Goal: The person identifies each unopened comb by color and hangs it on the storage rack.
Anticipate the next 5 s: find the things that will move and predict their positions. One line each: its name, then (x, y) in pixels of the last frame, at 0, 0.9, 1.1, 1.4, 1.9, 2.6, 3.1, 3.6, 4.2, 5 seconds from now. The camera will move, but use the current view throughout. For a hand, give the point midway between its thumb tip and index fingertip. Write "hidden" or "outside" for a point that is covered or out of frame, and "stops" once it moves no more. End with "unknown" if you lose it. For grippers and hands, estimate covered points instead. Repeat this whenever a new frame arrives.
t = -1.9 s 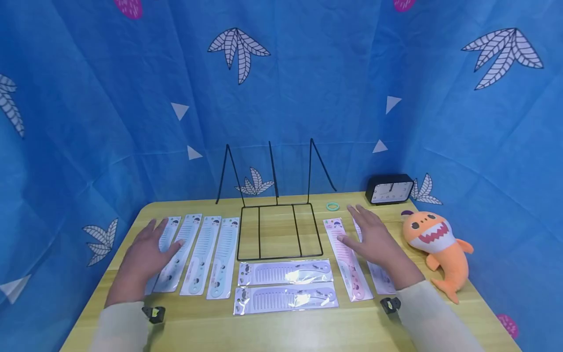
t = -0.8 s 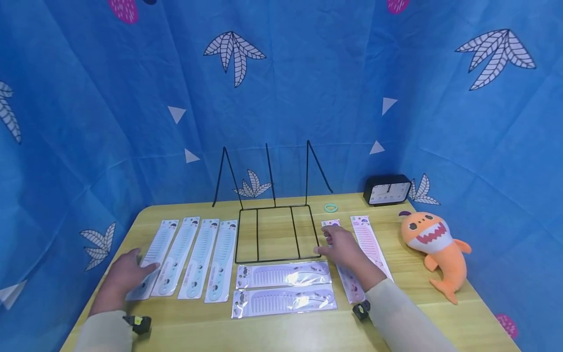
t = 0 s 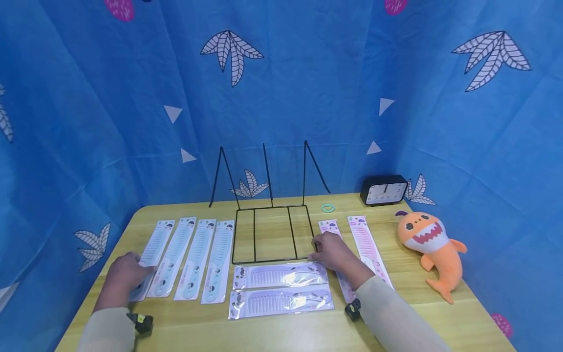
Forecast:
light blue comb in clear packet: (152, 258) (152, 258) (151, 259) (149, 259) (147, 259) (153, 234) (191, 236) (212, 242) (220, 238) (221, 230)
left hand: (149, 263) (147, 266) (148, 266) (145, 265) (134, 263) (147, 243) (192, 240) (212, 245) (218, 245) (218, 238)

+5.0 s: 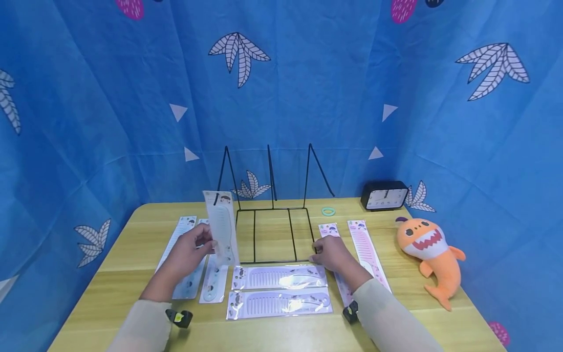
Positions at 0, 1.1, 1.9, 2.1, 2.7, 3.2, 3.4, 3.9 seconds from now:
light blue comb in clear packet: (223, 229) (228, 194) (230, 189) stops
left hand: (219, 237) (224, 203) (225, 197) (225, 197) (225, 197) (223, 197) (216, 206) (181, 240)

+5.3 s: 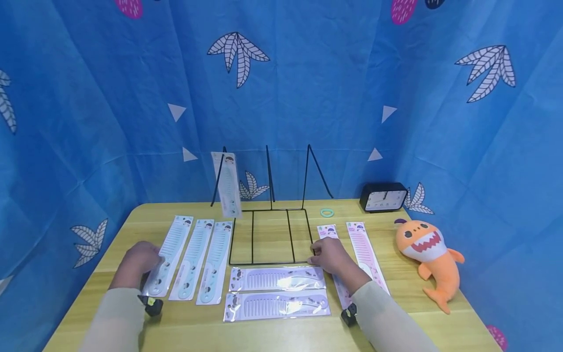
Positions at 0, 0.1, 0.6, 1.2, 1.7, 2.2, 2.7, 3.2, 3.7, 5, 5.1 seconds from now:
light blue comb in clear packet: (170, 255) (170, 255) (156, 232) (198, 239) (216, 238) (220, 236) (219, 236) (222, 224) (225, 206) (227, 195) (227, 194)
left hand: (164, 257) (163, 256) (151, 238) (197, 243) (214, 243) (217, 243) (216, 243) (217, 231) (219, 215) (222, 201) (222, 201)

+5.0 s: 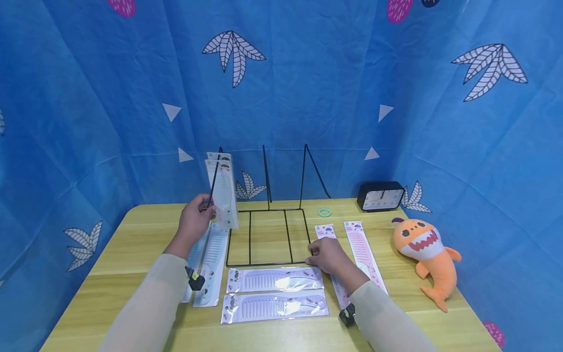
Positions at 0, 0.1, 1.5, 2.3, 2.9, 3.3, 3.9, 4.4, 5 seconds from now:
light blue comb in clear packet: (196, 256) (196, 256) (190, 257) (187, 259) (180, 263) (173, 263) (170, 233) (200, 242) (215, 245)
left hand: (218, 202) (218, 202) (190, 258) (186, 263) (175, 264) (166, 258) (165, 238) (198, 245) (212, 249)

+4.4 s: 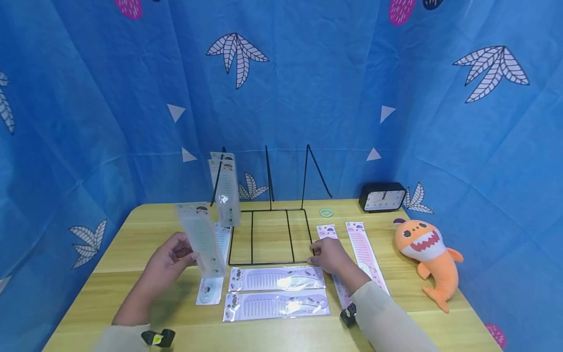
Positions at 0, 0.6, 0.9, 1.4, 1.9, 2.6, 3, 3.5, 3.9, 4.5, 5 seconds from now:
light blue comb in clear packet: (203, 241) (217, 244) (216, 242) (217, 239) (222, 219) (225, 205) stops
light blue comb in clear packet: (211, 285) (211, 285) (211, 285) (211, 285) (211, 285) (211, 285) (211, 285) (211, 285) (211, 285) (217, 261) (211, 260)
left hand: (201, 244) (215, 248) (214, 247) (214, 243) (215, 225) (218, 212) (219, 211) (219, 210) (215, 216) (216, 254) (207, 258)

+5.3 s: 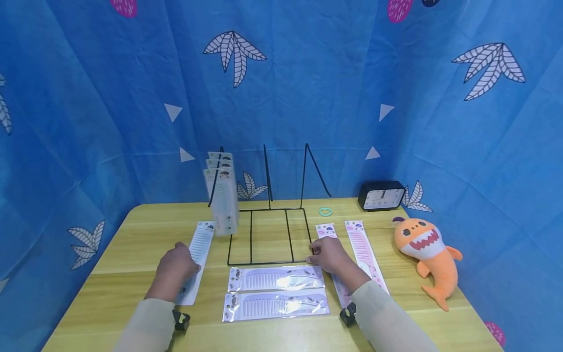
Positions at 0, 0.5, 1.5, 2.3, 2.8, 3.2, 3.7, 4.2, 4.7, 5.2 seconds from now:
light blue comb in clear packet: (195, 261) (191, 262) (183, 254) (189, 247) (213, 248) (216, 242) (215, 243) (218, 236) (221, 221) (225, 213)
left hand: (191, 257) (190, 262) (175, 250) (188, 248) (211, 246) (212, 243) (213, 242) (215, 235) (218, 221) (218, 216)

